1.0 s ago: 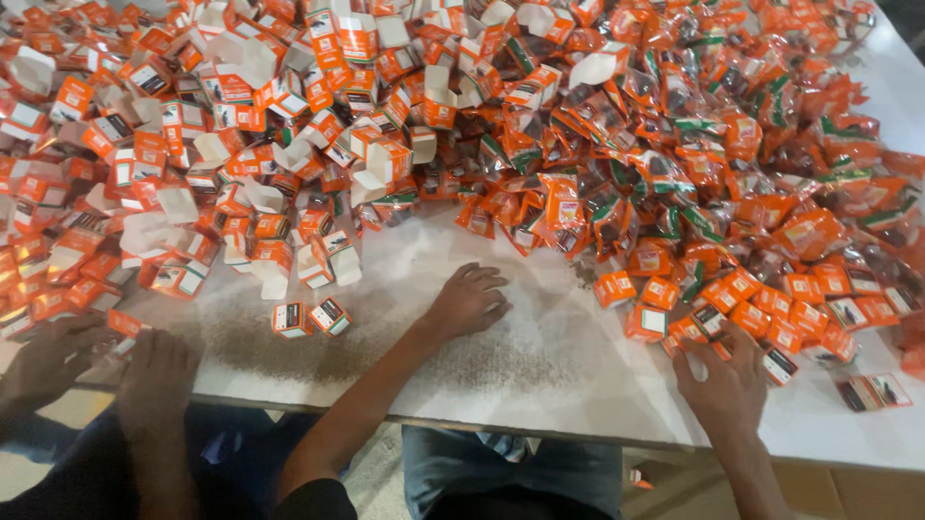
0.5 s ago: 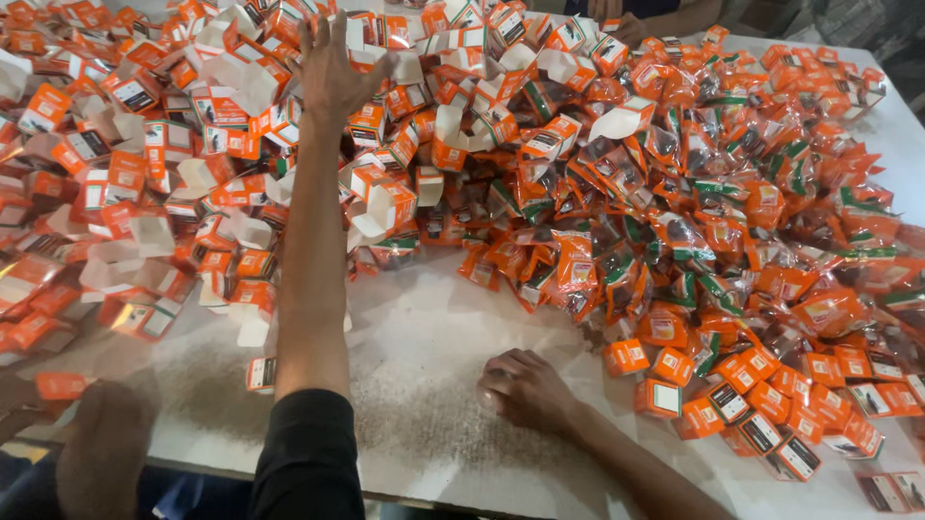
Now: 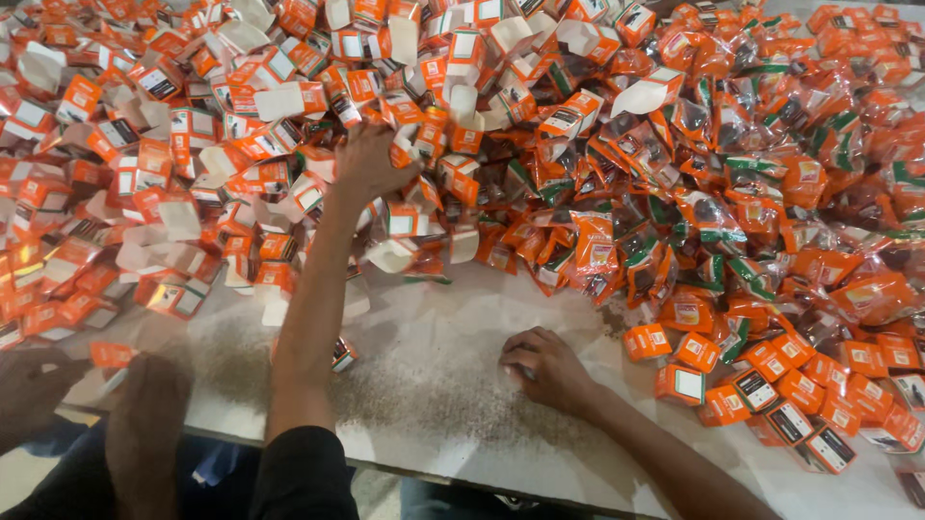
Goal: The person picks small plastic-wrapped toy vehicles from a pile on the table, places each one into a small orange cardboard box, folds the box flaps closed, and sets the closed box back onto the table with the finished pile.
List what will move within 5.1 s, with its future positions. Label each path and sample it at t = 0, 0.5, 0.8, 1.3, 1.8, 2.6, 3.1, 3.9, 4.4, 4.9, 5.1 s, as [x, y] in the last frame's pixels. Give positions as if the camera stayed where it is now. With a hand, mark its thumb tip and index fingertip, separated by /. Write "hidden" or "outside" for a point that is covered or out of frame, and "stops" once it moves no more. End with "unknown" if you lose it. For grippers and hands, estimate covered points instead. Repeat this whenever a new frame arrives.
small orange cardboard box: hidden hidden hidden [558, 389] [558, 389] [558, 389] [558, 389] [580, 421] [593, 440] [555, 443] [554, 445]
toy vehicle in orange plastic wrapper: hidden hidden hidden hidden hidden hidden [593, 298] [672, 342] [683, 461] [590, 455] [569, 445]
bunch of open orange boxes: [405, 166] [407, 171] [450, 172] [446, 228] [465, 254] [441, 277] [452, 303] stops
orange box with long white flap: [646, 94] [646, 94] [646, 94] [547, 176] [572, 181] [537, 274] [528, 297] stops
toy vehicle in clear and orange wrapper: hidden hidden hidden hidden [562, 308] [544, 344] [619, 403] stops
left hand: [426, 165]/[396, 132] [474, 123]/[428, 43] [485, 117]/[447, 90] [464, 237]/[457, 169] [466, 256]/[464, 216] [440, 268]/[448, 225] [583, 448]/[538, 389] [566, 451]/[559, 438] [598, 469]/[589, 423] [563, 480]/[551, 416] [559, 483]/[546, 408]
right hand: [511, 372]/[507, 365] [511, 363]/[505, 357] [515, 364]/[510, 356] [518, 205]/[572, 153] [519, 263]/[545, 204] [539, 310]/[567, 259] [586, 338]/[588, 303] [694, 341]/[696, 344] [682, 478]/[717, 433] [578, 479]/[621, 446] [575, 489]/[572, 455]

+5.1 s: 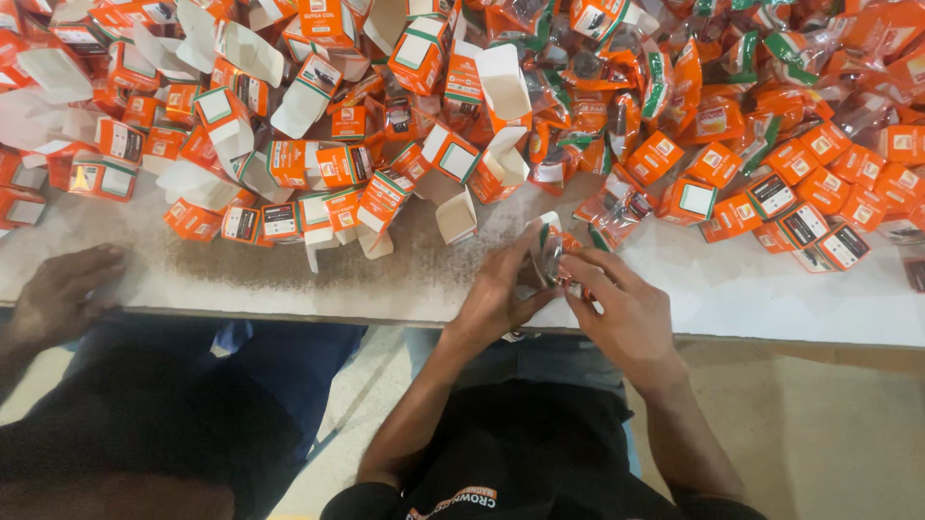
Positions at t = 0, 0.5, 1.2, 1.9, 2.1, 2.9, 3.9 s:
toy vehicle in orange plastic wrapper: [561, 257] [557, 269] [539, 265] [547, 262] hidden hidden hidden
left hand: [552, 296]/[536, 225] [560, 300]/[549, 232] [548, 293]/[535, 224] [533, 284]/[531, 244] [527, 281]/[542, 251] [526, 280]/[536, 251] [527, 296]/[526, 283]
right hand: [568, 297]/[564, 265] [554, 293]/[573, 258] [547, 269]/[548, 248] [542, 288]/[571, 245] [548, 284]/[552, 246] [539, 284]/[549, 244] [547, 293]/[555, 265]

